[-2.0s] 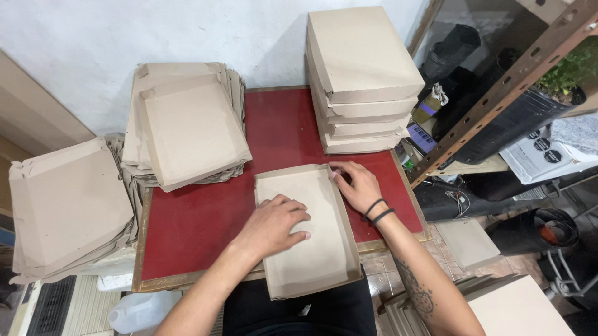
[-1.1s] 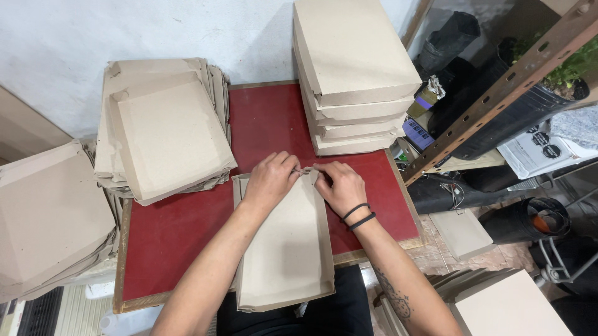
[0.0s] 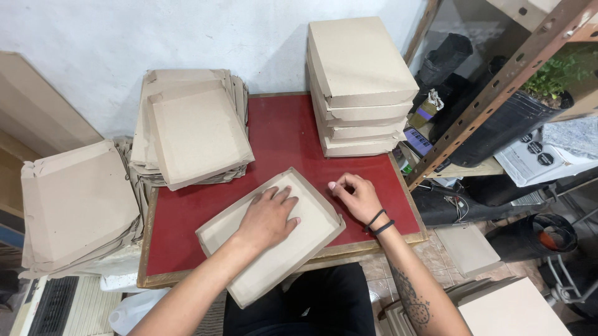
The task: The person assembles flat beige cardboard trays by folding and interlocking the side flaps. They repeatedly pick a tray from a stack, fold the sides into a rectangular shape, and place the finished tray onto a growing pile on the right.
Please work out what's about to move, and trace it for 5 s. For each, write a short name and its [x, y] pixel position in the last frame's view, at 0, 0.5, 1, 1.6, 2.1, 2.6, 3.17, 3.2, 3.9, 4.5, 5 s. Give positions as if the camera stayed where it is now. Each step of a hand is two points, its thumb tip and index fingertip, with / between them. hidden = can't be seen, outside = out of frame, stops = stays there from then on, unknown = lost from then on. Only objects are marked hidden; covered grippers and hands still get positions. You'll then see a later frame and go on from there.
beige cardboard tray: [271, 237] [280, 228] [283, 225] [283, 225] [280, 233] [297, 247] [287, 247] [287, 247] [292, 245] [285, 251] [290, 235]
left hand: [296, 220]/[295, 200] [307, 197]/[309, 186] [315, 180]/[313, 174] [315, 181]/[312, 172] [299, 217]/[290, 201] [321, 241]/[324, 234] [308, 188]/[308, 181] [306, 183]/[307, 175] [311, 179]/[307, 175] [292, 214]/[275, 195] [325, 223]/[332, 205]
right hand: [331, 185]/[333, 191] [325, 181]/[322, 174] [328, 179]/[325, 172] [336, 181]/[335, 175] [344, 203]/[338, 183] [339, 186]/[336, 172] [323, 181]/[319, 173] [323, 182]/[319, 174] [329, 184]/[328, 174] [334, 200]/[331, 194] [347, 183]/[344, 176]

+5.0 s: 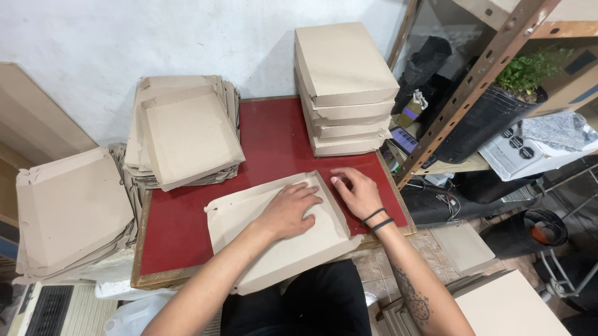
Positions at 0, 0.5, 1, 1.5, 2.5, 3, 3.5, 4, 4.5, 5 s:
beige cardboard tray: [280, 231] [284, 235] [283, 232] [284, 231] [290, 238] [286, 225] [301, 222] [301, 228] [303, 231] [305, 238]
beige cardboard tray: [192, 136] [192, 136] [192, 136] [192, 136] [192, 136] [192, 136] [192, 136] [241, 149] [297, 220] [300, 229]
left hand: [314, 218]/[320, 201] [312, 185]/[311, 177] [314, 184]/[309, 179] [301, 198]/[298, 181] [263, 200]/[260, 195] [242, 209]/[239, 198] [223, 188]/[216, 170] [242, 201]/[254, 196] [288, 275]/[306, 275] [302, 294]/[309, 290]
right hand: [334, 180]/[332, 172] [327, 181]/[323, 176] [333, 182]/[330, 176] [332, 183]/[334, 173] [337, 188]/[343, 179] [333, 212]/[341, 191] [340, 207]/[340, 191] [338, 205]/[338, 196] [336, 201]/[338, 190] [336, 196]/[339, 185]

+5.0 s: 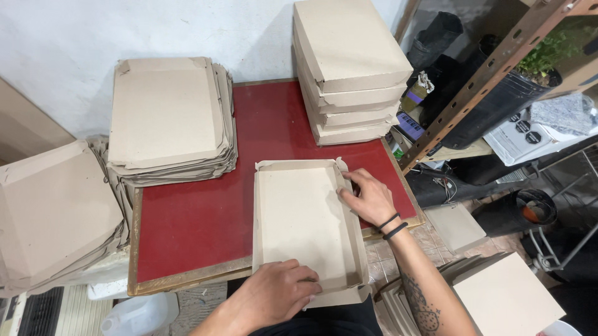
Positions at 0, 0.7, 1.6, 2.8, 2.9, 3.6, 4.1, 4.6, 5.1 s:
beige cardboard tray: [309, 233] [320, 237] [340, 230] [316, 241] [317, 240] [317, 240] [316, 243] [324, 223] [327, 225]
beige cardboard tray: [306, 227] [324, 230] [340, 224] [317, 237] [317, 236] [316, 237] [316, 240] [321, 222] [326, 220]
left hand: [311, 296]/[318, 291] [293, 173]/[302, 161] [292, 172]/[293, 160] [271, 183]/[273, 171] [271, 183]/[274, 172] [271, 183]/[270, 175] [271, 184]/[270, 173] [259, 192]/[261, 177] [266, 198]/[261, 186]
right hand: [342, 189]/[343, 177] [322, 178]/[313, 170] [322, 179]/[315, 164] [296, 175]/[286, 169] [297, 174]/[285, 170] [296, 177]/[285, 175] [306, 180]/[304, 169] [360, 180]/[368, 163] [304, 189]/[294, 178]

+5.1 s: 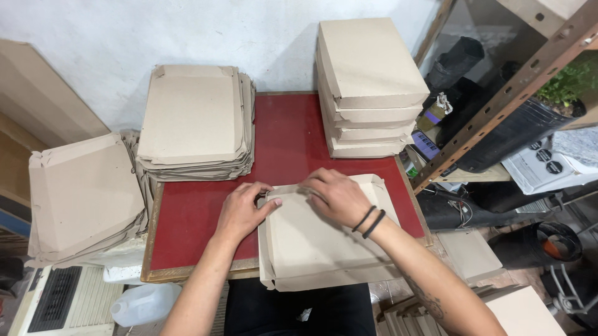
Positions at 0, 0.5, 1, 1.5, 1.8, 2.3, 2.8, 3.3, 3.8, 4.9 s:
beige cardboard tray: [331, 235] [331, 235] [334, 235] [335, 244] [334, 240] [327, 248] [327, 249] [326, 251] [310, 259] [265, 194]
beige cardboard tray: [331, 231] [333, 229] [336, 231] [337, 241] [338, 238] [332, 247] [330, 247] [326, 249] [310, 257] [265, 191]
left hand: [275, 203]/[271, 191] [281, 204]/[274, 193] [276, 201]/[267, 188] [265, 192]/[266, 189] [270, 206]/[273, 192] [268, 201]/[270, 187] [270, 203]/[271, 187] [263, 203]/[262, 190] [267, 204]/[263, 194] [205, 199]/[210, 187]
right hand: [312, 198]/[304, 187] [297, 195]/[284, 192] [295, 211]/[294, 189] [318, 203]/[331, 180] [333, 204]/[346, 181] [317, 195]/[314, 187] [296, 188]/[285, 184] [302, 189]/[293, 183] [315, 195]/[315, 181] [312, 199]/[310, 183]

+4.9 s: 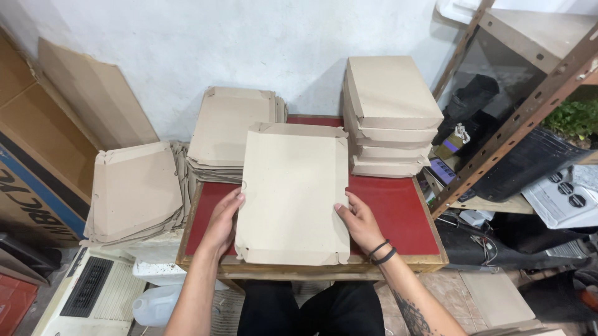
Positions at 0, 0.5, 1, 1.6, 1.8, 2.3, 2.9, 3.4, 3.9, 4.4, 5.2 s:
beige cardboard tray: [293, 196] [259, 166] hidden hidden hidden hidden hidden hidden hidden hidden hidden
beige cardboard tray: [293, 194] [258, 164] [230, 123] stops
beige cardboard box lid: [392, 90] [392, 90] [392, 90] [392, 90] [392, 90] [389, 85] [340, 131] [310, 179] [313, 174] [318, 172] [300, 173]
left hand: [243, 193]/[246, 186] [224, 198]/[208, 182] [205, 154]/[184, 139] [264, 187]/[256, 167] [288, 211]/[289, 204] [286, 210]/[287, 205] [286, 204]/[284, 189] [302, 205]/[299, 174] [326, 230]/[324, 171] [338, 215]/[334, 166] [313, 216]/[304, 177]
right hand: [335, 204]/[334, 191] [301, 170]/[306, 165] [312, 187]/[307, 177] [333, 184]/[328, 181] [384, 165]/[379, 162] [398, 130]/[408, 103] [383, 153]/[366, 148] [339, 209]/[330, 192] [323, 189]/[321, 173] [327, 186]/[324, 170] [362, 186]/[363, 184]

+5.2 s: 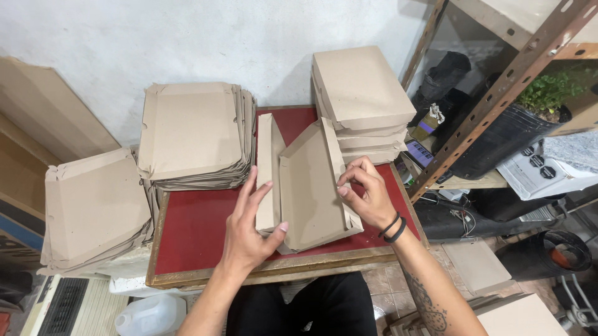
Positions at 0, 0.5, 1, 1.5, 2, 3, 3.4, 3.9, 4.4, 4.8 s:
beige cardboard box lid: [271, 177] [234, 204] [178, 142] [192, 147] stops
beige cardboard box base tray: [316, 189] [308, 200] [305, 210] [292, 226] [294, 241] [291, 243] [280, 239] [287, 234] [286, 239] [285, 239]
left hand: [286, 229]/[273, 186] [216, 248]/[209, 213] [138, 185]/[102, 163] [278, 206]/[279, 196] [297, 180]/[299, 177] [293, 191]/[289, 186] [297, 238]/[296, 212] [309, 207]/[314, 198] [317, 191]/[318, 190] [316, 191]/[315, 189]
right hand: [337, 187]/[339, 184] [351, 195]/[345, 182] [349, 206]/[343, 199] [336, 231]/[329, 219] [328, 185]/[322, 178] [324, 189]/[318, 172] [338, 200]/[330, 178] [328, 186]/[326, 181] [331, 189]/[327, 180] [334, 189]/[331, 180]

